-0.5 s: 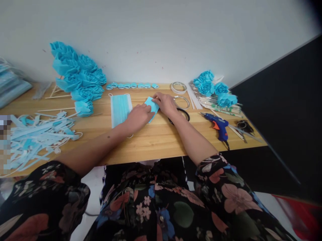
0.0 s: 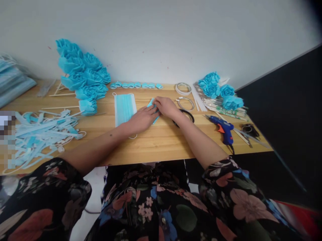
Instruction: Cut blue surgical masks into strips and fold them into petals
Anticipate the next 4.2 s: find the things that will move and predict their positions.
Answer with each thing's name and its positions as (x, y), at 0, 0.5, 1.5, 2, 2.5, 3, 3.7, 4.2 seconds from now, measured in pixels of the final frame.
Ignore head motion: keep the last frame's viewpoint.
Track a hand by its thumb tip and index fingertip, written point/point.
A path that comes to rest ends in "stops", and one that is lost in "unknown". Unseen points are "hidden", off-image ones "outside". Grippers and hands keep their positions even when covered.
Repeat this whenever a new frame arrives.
trimmed blue mask fabric piece: (152, 104) (150, 112) (149, 112) (152, 111) stops
left hand: (155, 118)/(161, 114) (150, 137)/(153, 126) unknown

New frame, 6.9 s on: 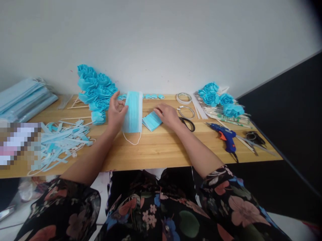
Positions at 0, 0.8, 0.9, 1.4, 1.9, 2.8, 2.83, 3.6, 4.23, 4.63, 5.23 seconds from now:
trimmed blue mask fabric piece: (152, 120) (156, 118) (156, 118) (156, 118) (156, 118) (156, 118) (156, 118) (156, 118) (156, 118) (156, 118) (151, 113)
whole surgical mask with ear loops: (133, 112) (148, 118) (149, 119) (135, 109) (128, 109) (149, 104) (150, 105) (145, 114) (141, 107) (168, 98) (175, 116)
black-handled scissors: (186, 123) (186, 123) (186, 123) (186, 123) (179, 122) (182, 93) (180, 92) (176, 97) (169, 97) (190, 88) (183, 96)
left hand: (130, 106)/(119, 92) (140, 112)/(134, 96) (147, 120)/(143, 100) (135, 112)/(131, 101) (129, 107)/(127, 104) (153, 102)/(151, 100) (153, 102)/(151, 101) (152, 106)/(151, 109) (148, 99)/(145, 104) (148, 92)/(152, 102) (150, 120)/(149, 120)
right hand: (154, 110)/(154, 111) (152, 105)/(153, 98) (152, 105)/(154, 96) (163, 94)/(160, 86) (181, 121)/(181, 116) (175, 91)/(175, 87) (173, 91)/(174, 87) (172, 90)/(170, 95) (162, 99)/(163, 96) (182, 88)/(181, 81) (175, 99)/(174, 95)

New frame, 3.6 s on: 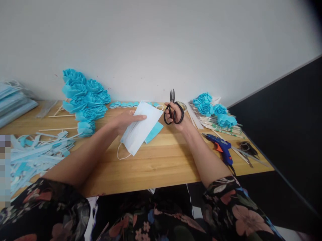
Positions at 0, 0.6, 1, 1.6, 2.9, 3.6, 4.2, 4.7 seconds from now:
trimmed blue mask fabric piece: (154, 132) (154, 132) (154, 132) (147, 124) (153, 125) (156, 123) (150, 128) (150, 130)
whole surgical mask with ear loops: (141, 127) (137, 120) (167, 111) (172, 129) (165, 144) stops
black-handled scissors: (173, 109) (167, 111) (190, 102) (181, 109) (166, 136) stops
left hand: (147, 117)/(146, 119) (143, 110)/(140, 114) (143, 102)/(148, 113) (144, 130)/(144, 130) (149, 114)/(152, 119) (151, 122)/(147, 125) (152, 120)/(148, 126) (153, 121)/(149, 127)
right hand: (169, 101)/(166, 104) (159, 110)/(159, 106) (179, 100)/(177, 92) (171, 110)/(170, 105) (159, 107)/(165, 115) (166, 105)/(168, 114) (156, 114)/(155, 107) (154, 115)/(155, 118)

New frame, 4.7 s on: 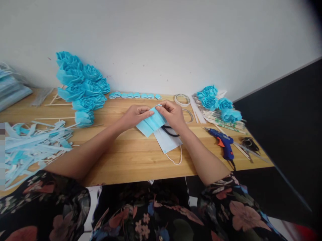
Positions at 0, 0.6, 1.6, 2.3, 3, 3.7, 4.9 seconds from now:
trimmed blue mask fabric piece: (151, 122) (157, 108) (146, 108) (151, 116) (151, 125) (146, 107) (145, 109)
left hand: (155, 113)/(150, 119) (146, 101)/(141, 108) (137, 93)/(135, 94) (150, 110)/(149, 107) (154, 114)/(152, 118) (136, 95)/(132, 99) (138, 94)/(133, 99)
right hand: (156, 107)/(157, 110) (170, 96)/(170, 101) (159, 106)/(164, 113) (158, 106)/(159, 103) (156, 107)/(158, 108) (161, 100)/(162, 92) (155, 108)/(159, 113)

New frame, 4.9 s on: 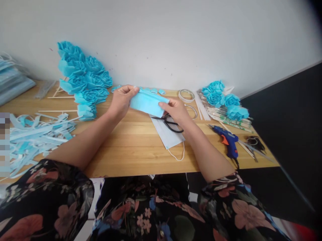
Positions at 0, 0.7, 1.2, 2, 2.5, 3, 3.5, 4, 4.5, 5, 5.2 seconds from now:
trimmed blue mask fabric piece: (148, 103) (152, 114) (152, 117) (152, 118) (152, 118) (151, 121) (162, 102) (153, 114) (155, 100) (139, 109) (146, 115)
left hand: (141, 87)/(136, 93) (156, 103)/(152, 108) (157, 105)/(150, 112) (156, 106)/(150, 113) (157, 107)/(150, 113) (157, 108)/(150, 115) (149, 96)/(144, 103) (158, 103)/(156, 102) (145, 90)/(141, 97) (143, 90)/(140, 94) (152, 98)/(149, 102)
right hand: (158, 103)/(163, 108) (157, 104)/(157, 101) (158, 103)/(158, 100) (157, 104)/(158, 100) (158, 103)/(157, 96) (156, 104)/(157, 107) (180, 87)/(177, 93) (160, 100)/(160, 103) (171, 91)/(171, 95) (148, 114)/(148, 117) (152, 107)/(153, 114)

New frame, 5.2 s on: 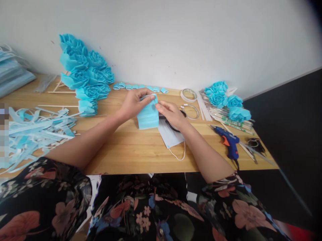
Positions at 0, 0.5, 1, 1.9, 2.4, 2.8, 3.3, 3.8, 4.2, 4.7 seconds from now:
trimmed blue mask fabric piece: (148, 113) (143, 103) (168, 103) (159, 99) (159, 98) (157, 99) (160, 114) (156, 98) (155, 98) (154, 109)
left hand: (155, 96)/(152, 100) (140, 82)/(137, 87) (158, 105)/(154, 107) (150, 92)/(145, 96) (149, 89)/(145, 94) (147, 88)/(143, 94) (158, 104)/(155, 106) (146, 86)/(143, 92) (145, 88)/(142, 94) (147, 88)/(147, 89)
right hand: (155, 105)/(155, 112) (152, 110)/(155, 116) (184, 86)/(181, 94) (174, 91)/(171, 91) (173, 92)/(178, 103) (170, 92)/(174, 103) (157, 109)/(164, 113) (167, 99)/(168, 104) (167, 97)/(166, 99) (167, 97)/(166, 101)

